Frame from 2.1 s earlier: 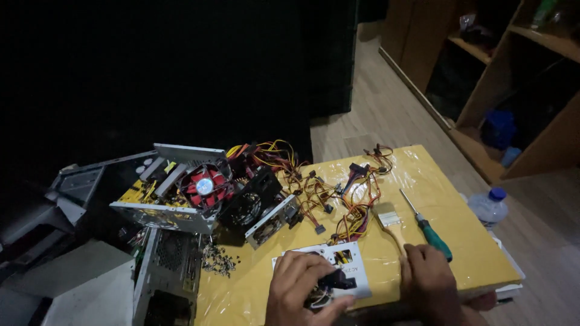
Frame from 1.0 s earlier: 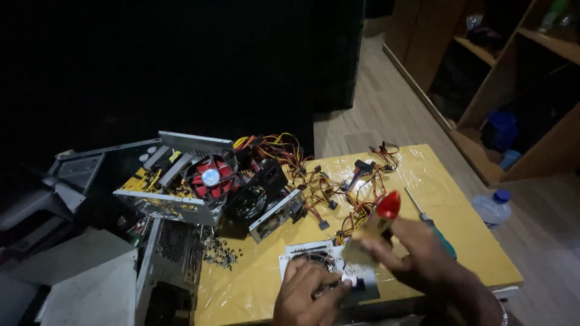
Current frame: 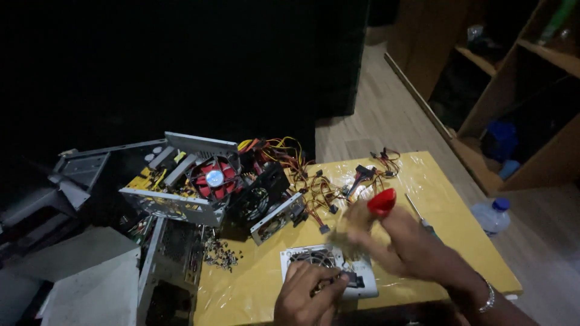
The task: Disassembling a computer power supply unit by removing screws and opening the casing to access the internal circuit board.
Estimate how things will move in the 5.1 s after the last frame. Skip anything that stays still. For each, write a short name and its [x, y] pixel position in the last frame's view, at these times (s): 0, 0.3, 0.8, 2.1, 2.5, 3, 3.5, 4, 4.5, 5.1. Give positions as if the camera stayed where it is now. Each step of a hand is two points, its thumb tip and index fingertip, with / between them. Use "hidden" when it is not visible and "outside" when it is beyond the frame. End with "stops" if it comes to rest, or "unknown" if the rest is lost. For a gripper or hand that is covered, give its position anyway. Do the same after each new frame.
wooden paintbrush with red tip: [362, 222] [372, 243] [421, 243] [409, 275] [410, 278] [398, 279] [408, 267] [412, 272] [409, 265] [405, 252]
black power socket: [344, 279] [347, 278] [350, 277] [329, 259] [333, 267] [335, 263] [347, 267] [335, 271] [334, 274] [339, 272]
left hand: [339, 285]/[347, 276] [340, 283]/[344, 277] [358, 284]/[345, 271] [336, 267]/[329, 246] [339, 278]/[332, 257] [338, 275]/[333, 255] [358, 287]/[346, 261] [338, 288]/[329, 249] [339, 291]/[338, 266] [343, 292]/[336, 260]
right hand: [352, 243]/[350, 234] [369, 245]/[367, 228] [400, 252]/[409, 245] [381, 270]/[391, 266] [385, 286]/[393, 284] [381, 277]/[393, 271] [388, 270]/[391, 264] [390, 268]/[393, 258] [387, 259]/[393, 261] [387, 254]/[396, 252]

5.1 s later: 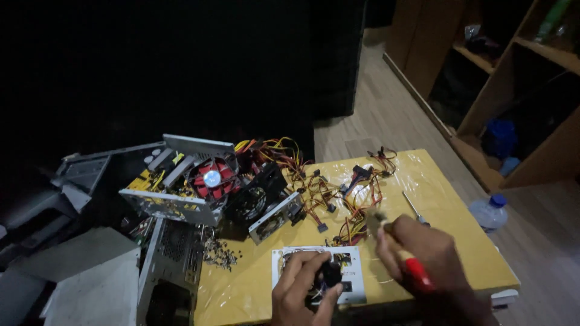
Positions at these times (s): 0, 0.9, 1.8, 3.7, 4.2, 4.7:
wooden paintbrush with red tip: [397, 252] [379, 305] [354, 305] [398, 285] [405, 273] [414, 260]
open grey power supply unit: [318, 276] [322, 277] [317, 276] [336, 275] [335, 267] [333, 267]
black power socket: [332, 273] [325, 250] [326, 242] [357, 243] [346, 241] [346, 240]
left hand: [336, 292]/[329, 260] [345, 255]/[313, 251] [332, 250]/[322, 238] [351, 300]/[292, 259] [318, 286]/[299, 258] [351, 293]/[295, 259]
right hand: [379, 255]/[388, 252] [358, 306]/[370, 295] [340, 305]/[335, 288] [379, 279]/[371, 258] [379, 292]/[363, 281] [393, 256]/[393, 246]

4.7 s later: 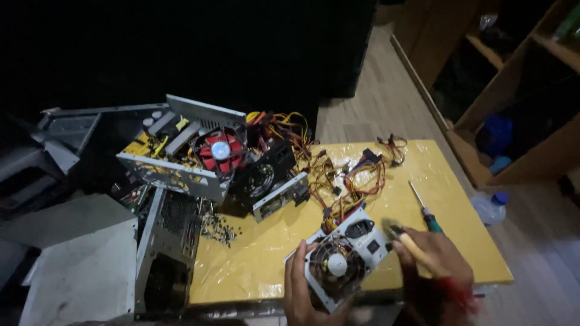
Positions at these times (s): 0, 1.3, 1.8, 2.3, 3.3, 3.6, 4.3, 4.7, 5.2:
wooden paintbrush with red tip: [419, 254] hidden [448, 281] [411, 246] [394, 224] stops
open grey power supply unit: [343, 256] [342, 260] [343, 258] [335, 255] [338, 276] [333, 278] [352, 276] [361, 272] [354, 270]
black cooling fan with white label: [337, 264] [335, 270] [333, 263] [324, 259] [317, 255] [317, 261] [336, 268] [346, 270] [377, 216]
black power socket: [359, 229] [354, 233] [353, 226] [342, 222] hidden hidden hidden [402, 258] [404, 258]
left hand: [359, 284]/[304, 244] [301, 267]/[307, 253] [360, 289]/[295, 246] [346, 290]/[285, 245] [331, 308]/[328, 301] [321, 304]/[331, 289] [341, 312]/[343, 289] [346, 300]/[362, 250] [392, 245]/[389, 198]
right hand: [398, 248]/[400, 238] [351, 305]/[341, 297] [427, 271]/[427, 260] [399, 256]/[416, 228] [402, 252]/[398, 242] outside/[386, 297] [407, 282]/[388, 251] [405, 277]/[405, 246] [418, 276]/[426, 253]

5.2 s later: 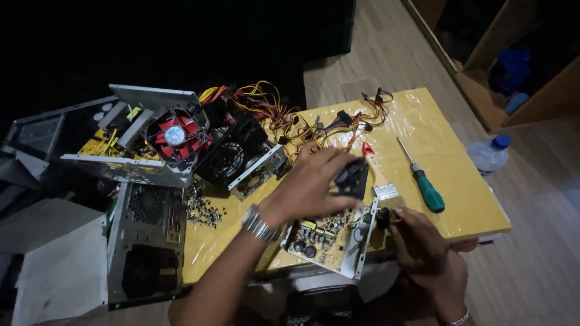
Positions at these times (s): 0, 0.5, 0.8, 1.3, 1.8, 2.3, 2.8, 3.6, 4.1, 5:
green-handled screwdriver: [420, 176] [420, 176] [420, 176] [413, 176] [454, 270] [381, 233] [363, 218] [333, 215] [333, 202] [329, 211]
open grey power supply unit: [330, 235] [327, 234] [329, 214] [330, 215] [331, 218] [332, 217] [320, 206] [318, 200] [318, 204] [318, 204]
black cooling fan with white label: [349, 178] [347, 177] [335, 161] stops
black power socket: [383, 217] [366, 183] stops
left hand: [361, 208]/[357, 158] [339, 187]/[336, 159] [313, 238]/[291, 184] [320, 254]/[299, 202] [318, 256]/[298, 203] [321, 256]/[298, 203] [304, 240]/[278, 195] [306, 239]/[279, 200] [304, 239]/[298, 226] [342, 230]/[338, 215]
right hand: [395, 234]/[401, 210] [348, 286]/[368, 244] [364, 252]/[374, 218] [419, 204]/[429, 187] [462, 253]/[470, 226] [395, 250]/[402, 215] [365, 228]/[372, 200] [320, 236]/[319, 217] [331, 215]/[315, 185] [335, 215]/[320, 195]

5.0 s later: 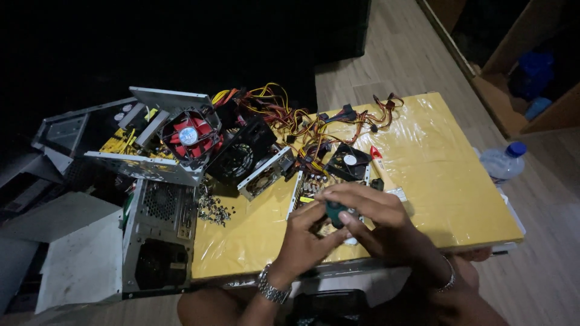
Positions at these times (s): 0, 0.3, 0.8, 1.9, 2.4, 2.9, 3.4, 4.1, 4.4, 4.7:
green-handled screwdriver: [336, 215] [338, 214] [342, 213] [349, 222] [350, 219] [352, 225] [369, 234] [310, 215] [301, 214] [299, 213]
left hand: [349, 233]/[345, 218] [346, 231]/[347, 216] [353, 227]/[349, 215] [341, 251]/[336, 236] [340, 248]/[339, 240] [335, 246]/[336, 245] [339, 241]/[336, 241] [227, 235]/[224, 229] stops
right hand: [342, 218]/[327, 198] [344, 220]/[331, 197] [350, 216]/[334, 196] [346, 227]/[340, 203] [351, 227]/[346, 198] [358, 236]/[355, 206] [374, 250]/[380, 216] [314, 222]/[314, 202] [303, 218]/[300, 202] [298, 221]/[296, 202]

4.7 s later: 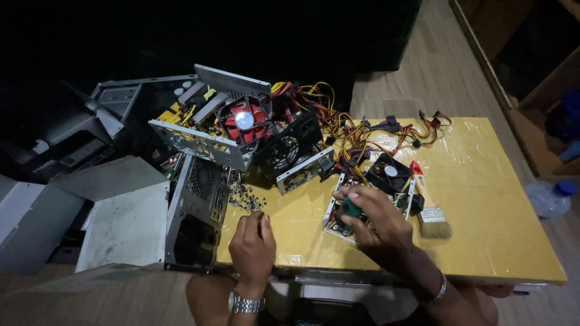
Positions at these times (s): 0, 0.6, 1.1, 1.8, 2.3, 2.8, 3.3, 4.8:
green-handled screwdriver: [350, 208] [338, 218] [337, 206] [338, 198] [335, 195] [331, 197] [327, 198] [337, 206]
open grey power supply unit: [365, 212] [365, 212] [364, 223] stops
left hand: [264, 220]/[261, 213] [264, 220]/[260, 212] [309, 243]/[312, 209] [326, 211]/[335, 202] [327, 213]/[329, 197] [332, 218]/[328, 211] [334, 219]/[333, 205] [315, 232]/[339, 204]
right hand: [346, 216]/[350, 197] [329, 228]/[336, 209] [333, 221]/[326, 198] [330, 208]/[327, 185] [331, 203]/[326, 179] [325, 208]/[325, 185] [323, 214]/[319, 184] [339, 213]/[330, 188]

